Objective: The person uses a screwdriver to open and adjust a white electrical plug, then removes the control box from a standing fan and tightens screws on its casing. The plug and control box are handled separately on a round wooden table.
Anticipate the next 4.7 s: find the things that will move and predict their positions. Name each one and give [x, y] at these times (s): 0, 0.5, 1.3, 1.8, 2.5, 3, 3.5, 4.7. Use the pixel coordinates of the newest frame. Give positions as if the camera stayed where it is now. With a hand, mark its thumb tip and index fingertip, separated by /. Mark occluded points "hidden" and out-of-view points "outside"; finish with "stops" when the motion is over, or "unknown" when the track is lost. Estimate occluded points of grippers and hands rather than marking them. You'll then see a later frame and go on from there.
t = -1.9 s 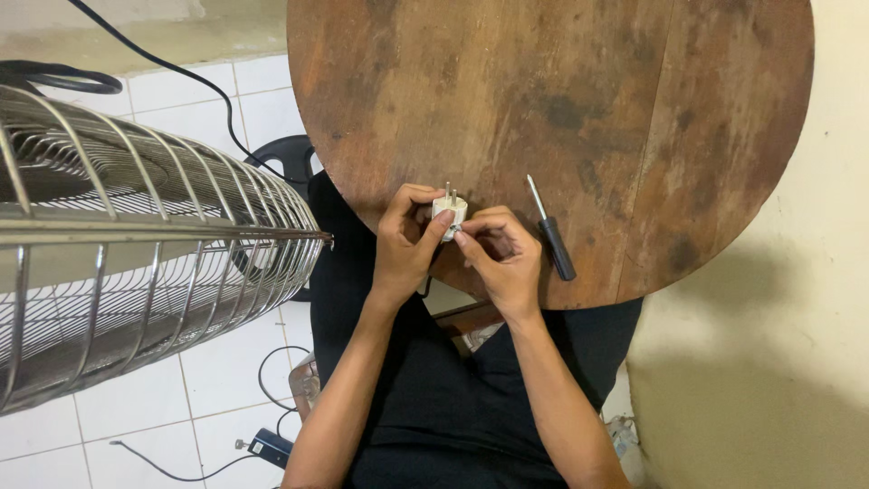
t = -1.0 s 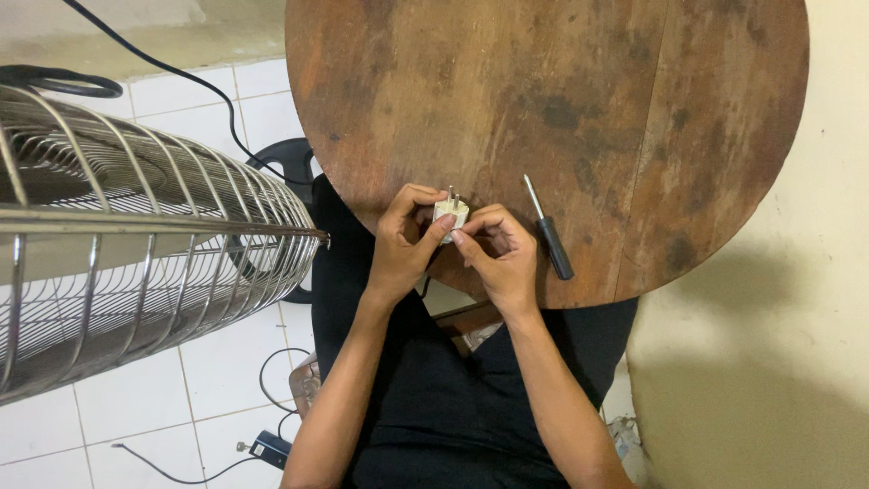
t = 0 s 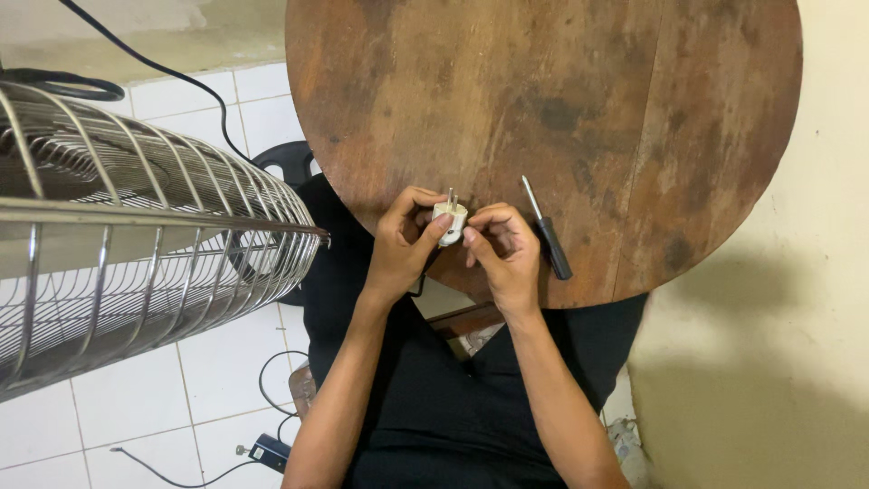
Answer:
white electrical plug: [451, 220] [452, 219] [458, 217] [486, 208] [502, 207] [514, 194] [506, 186] [510, 193]
black-handled screwdriver: [546, 228] [546, 228] [546, 228] [546, 228] [546, 232] [544, 236] [550, 246] [539, 258]
left hand: [450, 218]/[447, 202] [452, 217]/[448, 202] [453, 201]/[457, 199] [477, 197]/[483, 187] [497, 196]/[500, 188] [512, 188]/[514, 176] [500, 181]/[502, 168] [512, 191]/[506, 177]
right hand: [466, 230]/[473, 222] [459, 233]/[476, 219] [461, 231]/[478, 202] [489, 233]/[510, 209] [546, 236]/[562, 221] [541, 235]/[558, 226] [545, 264]/[559, 242] [539, 268]/[560, 269]

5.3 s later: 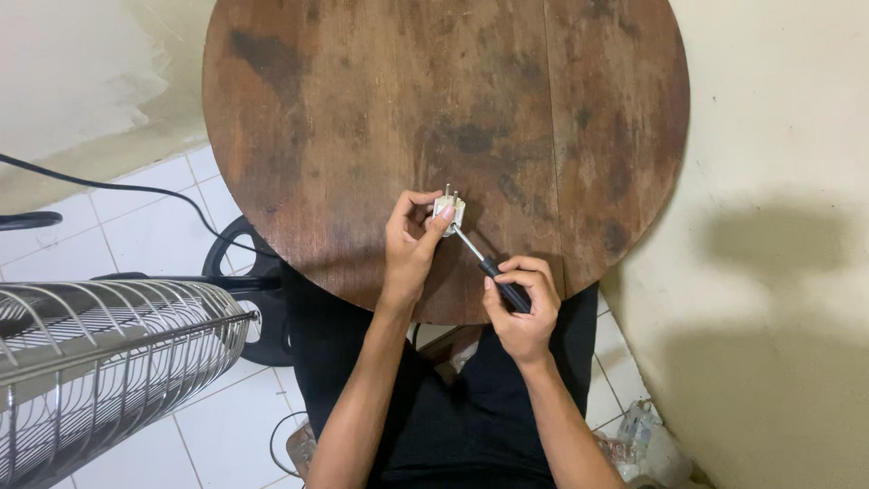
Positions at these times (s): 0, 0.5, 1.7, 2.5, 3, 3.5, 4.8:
white electrical plug: [449, 213] [448, 213] [481, 240] [493, 221] stops
black-handled screwdriver: [490, 268] [490, 263] [526, 252] [527, 242] stops
left hand: [449, 212]/[442, 201] [444, 210]/[441, 198] [469, 226]/[471, 218] [489, 244]/[485, 220] [481, 232]/[484, 224] [476, 226]/[481, 230] [491, 248]/[475, 211]
right hand: [489, 279]/[503, 278] [492, 283]/[501, 276] [510, 225]/[501, 224] [503, 219]/[504, 213] [510, 218]/[502, 208] [502, 218]/[490, 212] [510, 213]/[502, 207]

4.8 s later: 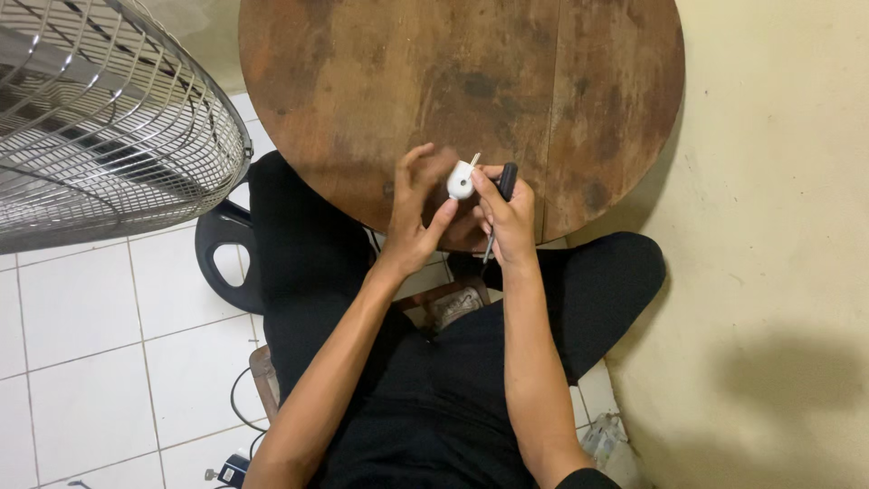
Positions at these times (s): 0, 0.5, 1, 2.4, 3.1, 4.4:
left hand: [459, 203]/[449, 159] [472, 234]/[447, 169] [443, 201]/[446, 184] [451, 209]/[415, 156] [454, 200]/[450, 180] [451, 195]/[446, 183]
right hand: [480, 174]/[475, 174] [479, 175]/[472, 178] [474, 177]/[469, 180] [468, 178]/[466, 183] [467, 183]/[468, 183] [527, 236]/[522, 220]

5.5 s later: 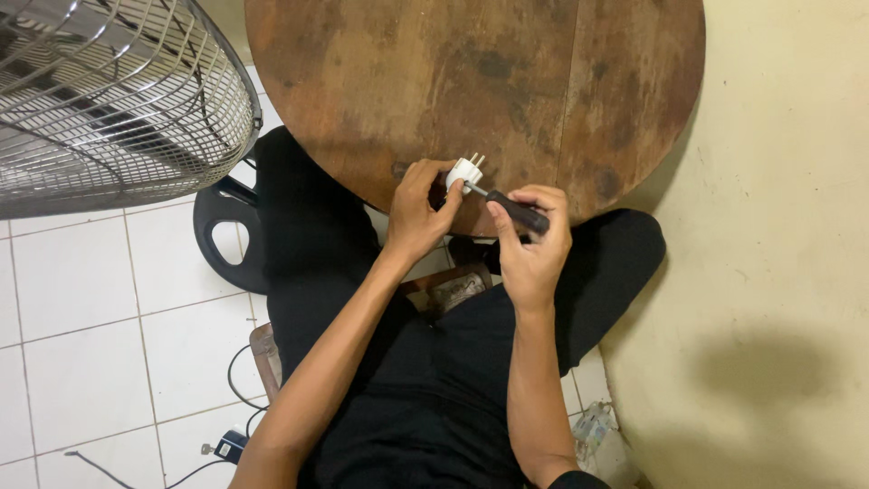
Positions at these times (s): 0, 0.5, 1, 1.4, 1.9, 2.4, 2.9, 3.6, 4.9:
black-handled screwdriver: [504, 204] [501, 207] [499, 206] [497, 213] [498, 212] [468, 163] stops
right hand: [495, 204]/[518, 197] [495, 212]/[510, 203] [506, 220]/[540, 201] [502, 227]/[528, 211] [505, 226]/[523, 214] [469, 172]/[465, 145] [464, 164]/[458, 129] [478, 157]/[491, 125] [466, 160]/[464, 139]

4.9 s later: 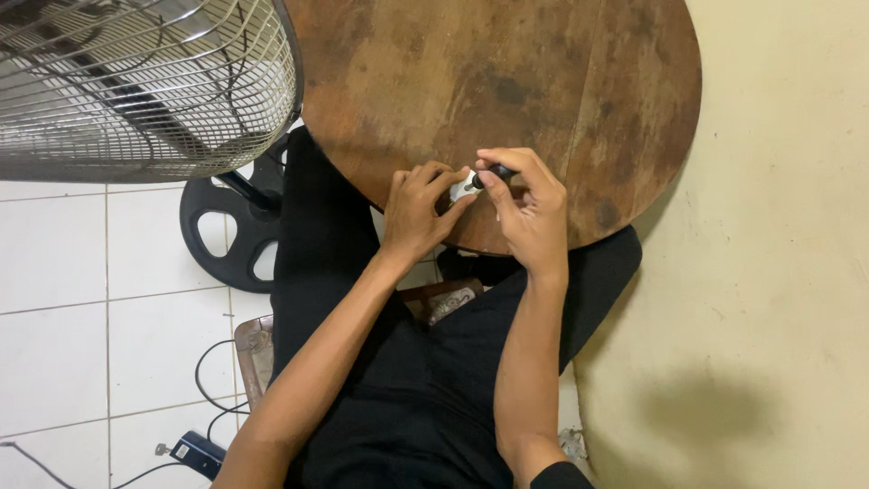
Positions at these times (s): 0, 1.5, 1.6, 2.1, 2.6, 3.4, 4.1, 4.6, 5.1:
right hand: [483, 173]/[483, 152] [476, 181]/[479, 173] [475, 196]/[474, 179] [465, 172]/[492, 182] [476, 171]/[484, 158] [486, 174]/[492, 150] [486, 183]/[493, 151] [489, 173]/[493, 149] [483, 184]/[487, 159]

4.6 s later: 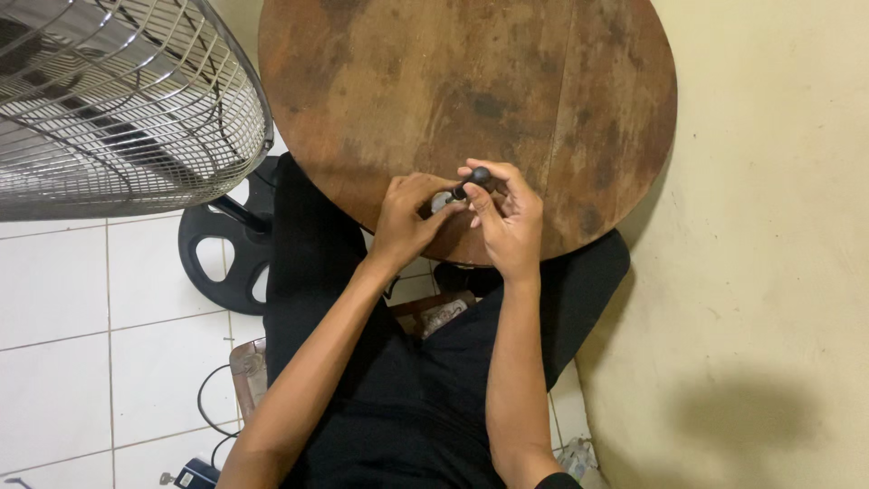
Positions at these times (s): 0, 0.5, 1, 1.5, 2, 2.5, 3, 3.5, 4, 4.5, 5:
black-handled screwdriver: [468, 186] [458, 191] [460, 187] [456, 182] [519, 195] [503, 190] [495, 194] [529, 198] [512, 193] [491, 192] [494, 199]
right hand: [466, 184]/[469, 161] [461, 194]/[464, 170] [448, 186]/[455, 164] [441, 175]/[461, 174] [558, 189]/[567, 182] [528, 185]/[539, 173] [516, 187]/[525, 174] [576, 200]/[580, 184] [539, 191]/[548, 178] [491, 187]/[501, 178] [463, 194]/[477, 176]

